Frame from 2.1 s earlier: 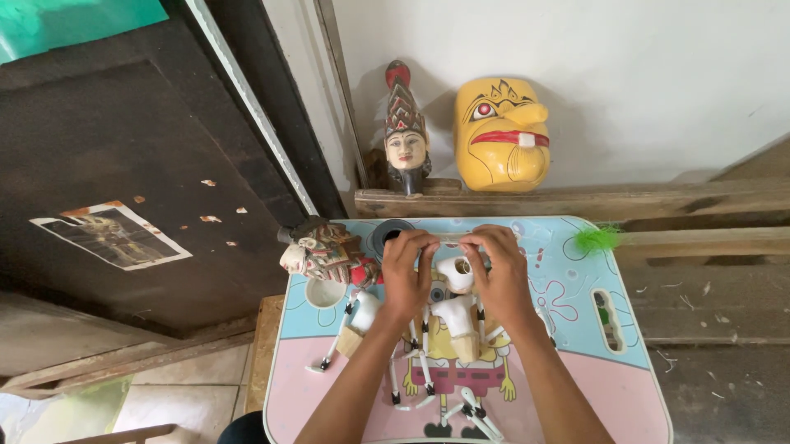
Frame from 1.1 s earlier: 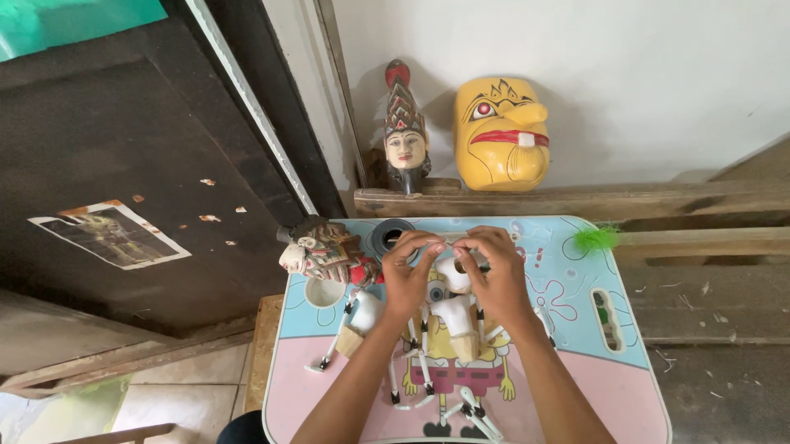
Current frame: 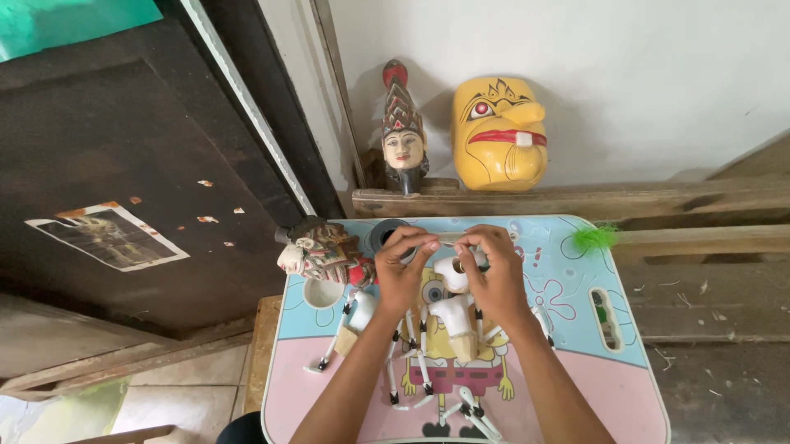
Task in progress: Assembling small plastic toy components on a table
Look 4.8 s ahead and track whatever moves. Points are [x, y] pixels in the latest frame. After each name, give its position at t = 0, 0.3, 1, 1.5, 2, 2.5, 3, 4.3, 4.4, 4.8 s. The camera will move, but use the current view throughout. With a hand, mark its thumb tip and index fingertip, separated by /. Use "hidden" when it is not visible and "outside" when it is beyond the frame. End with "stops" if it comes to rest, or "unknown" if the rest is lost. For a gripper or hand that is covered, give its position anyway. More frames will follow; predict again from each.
left hand: [439, 241]/[439, 232] [437, 242]/[438, 237] [426, 237]/[428, 238] [441, 243]/[442, 244] [447, 247]/[449, 250] [452, 253]/[444, 239] [446, 248]/[447, 248] [447, 250]/[447, 248] [446, 250]/[447, 250] [451, 253]/[452, 249]

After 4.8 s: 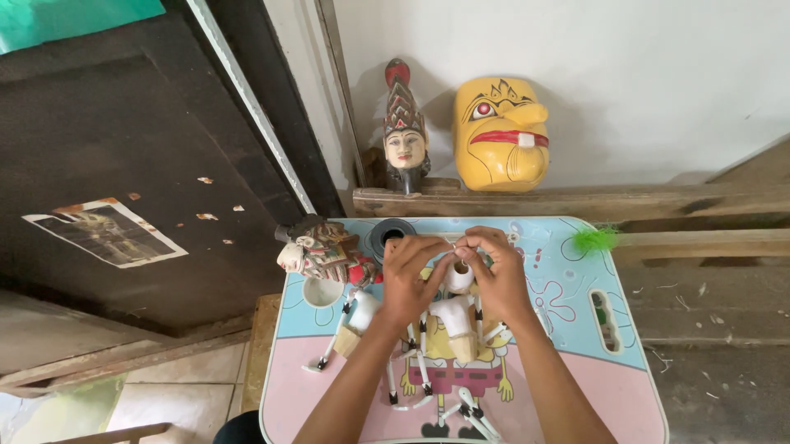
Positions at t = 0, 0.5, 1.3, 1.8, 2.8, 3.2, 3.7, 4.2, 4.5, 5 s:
thin white string: [453, 247] [452, 247] [444, 246] [449, 245] [464, 249] [465, 250] [452, 249] [446, 248] [443, 246] [479, 247]
left hand: [452, 253]/[453, 249] [446, 250]/[453, 250] [437, 254]/[436, 235] [436, 246]/[448, 244] [441, 249]/[443, 247] [441, 253]/[444, 251] [441, 253]/[443, 251] [438, 254]/[439, 249] [431, 250]/[432, 247] [429, 247]/[433, 247]
right hand: [460, 247]/[458, 245] [458, 253]/[456, 251] [456, 250]/[452, 249] [457, 250]/[455, 252] [490, 263]/[477, 244] [489, 264]/[483, 252] [503, 254]/[499, 249] [498, 244]/[500, 252] [500, 242]/[503, 248] [506, 241]/[508, 244]

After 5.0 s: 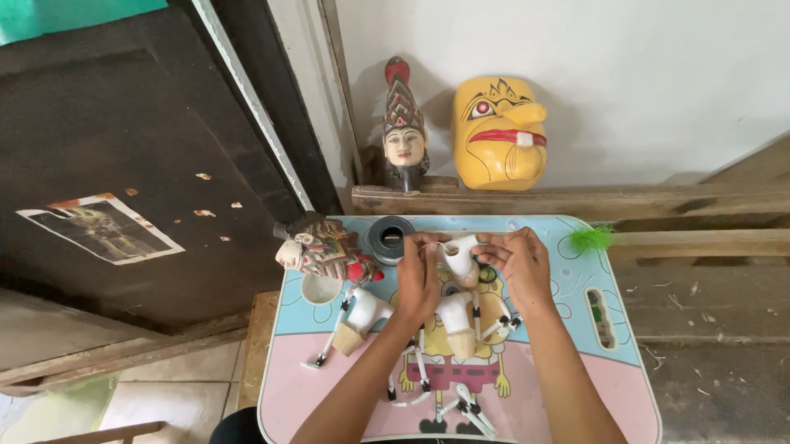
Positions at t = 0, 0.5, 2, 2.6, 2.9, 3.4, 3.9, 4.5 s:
left hand: [429, 243]/[433, 243] [440, 244]/[440, 244] [450, 258]/[456, 251] [440, 247]/[451, 245] [435, 242]/[447, 240] [426, 233]/[437, 233] [492, 250]/[491, 230] [477, 244]/[481, 241]
right hand: [505, 238]/[508, 241] [520, 234]/[520, 234] [492, 264]/[485, 260] [502, 258]/[497, 257] [508, 249]/[508, 249] [516, 231]/[516, 232] [490, 237]/[490, 238] [499, 239]/[498, 242]

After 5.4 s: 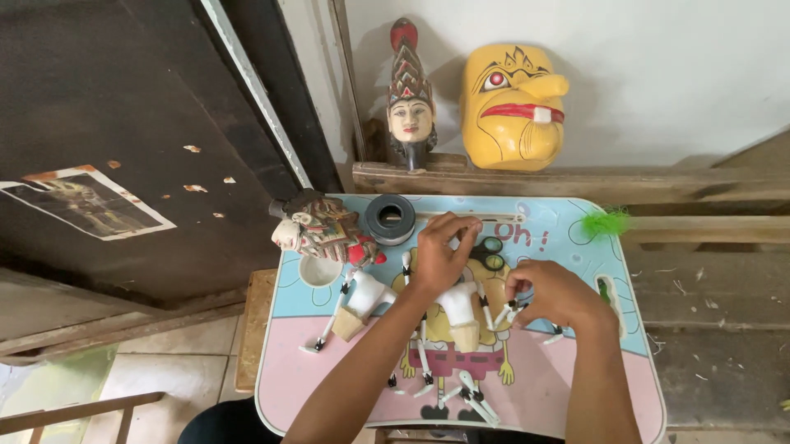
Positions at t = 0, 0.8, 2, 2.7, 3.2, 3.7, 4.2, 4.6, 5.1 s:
white jointed puppet arm: [543, 314] [542, 287] [523, 238] [526, 238] [521, 238] [509, 268] [519, 268] [520, 268] [520, 254]
right hand: [513, 326]/[515, 299] [520, 271]/[513, 260] [497, 229]/[492, 230] [499, 233]/[495, 232] [504, 234]/[494, 235] [499, 231]/[482, 222] [496, 229]/[490, 236] stops

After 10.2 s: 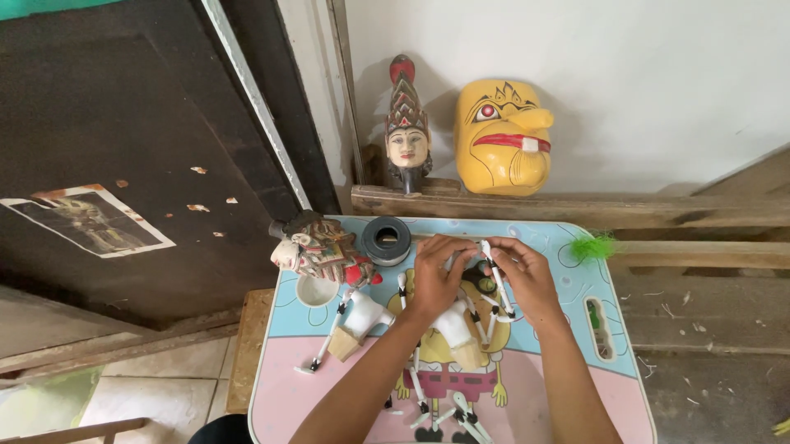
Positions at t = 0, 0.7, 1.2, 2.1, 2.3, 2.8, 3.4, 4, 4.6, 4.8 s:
thin white string: hidden hidden hidden hidden hidden hidden [487, 250] [495, 250] [484, 230] [482, 232]
left hand: [476, 249]/[478, 248] [476, 248]/[478, 250] [478, 252]/[479, 250] [483, 256]/[475, 251] [483, 258]/[478, 246] [485, 261]/[483, 251] [493, 265]/[485, 253] [483, 258]/[481, 254] [471, 235]/[472, 235] [466, 236]/[470, 236]
right hand: [495, 253]/[487, 242] [491, 254]/[484, 243] [490, 254]/[485, 243] [487, 260]/[485, 246] [486, 263]/[484, 248] [492, 254]/[484, 254] [517, 244]/[505, 248] [537, 226]/[526, 228] [537, 204]/[526, 210] [540, 208]/[527, 213]

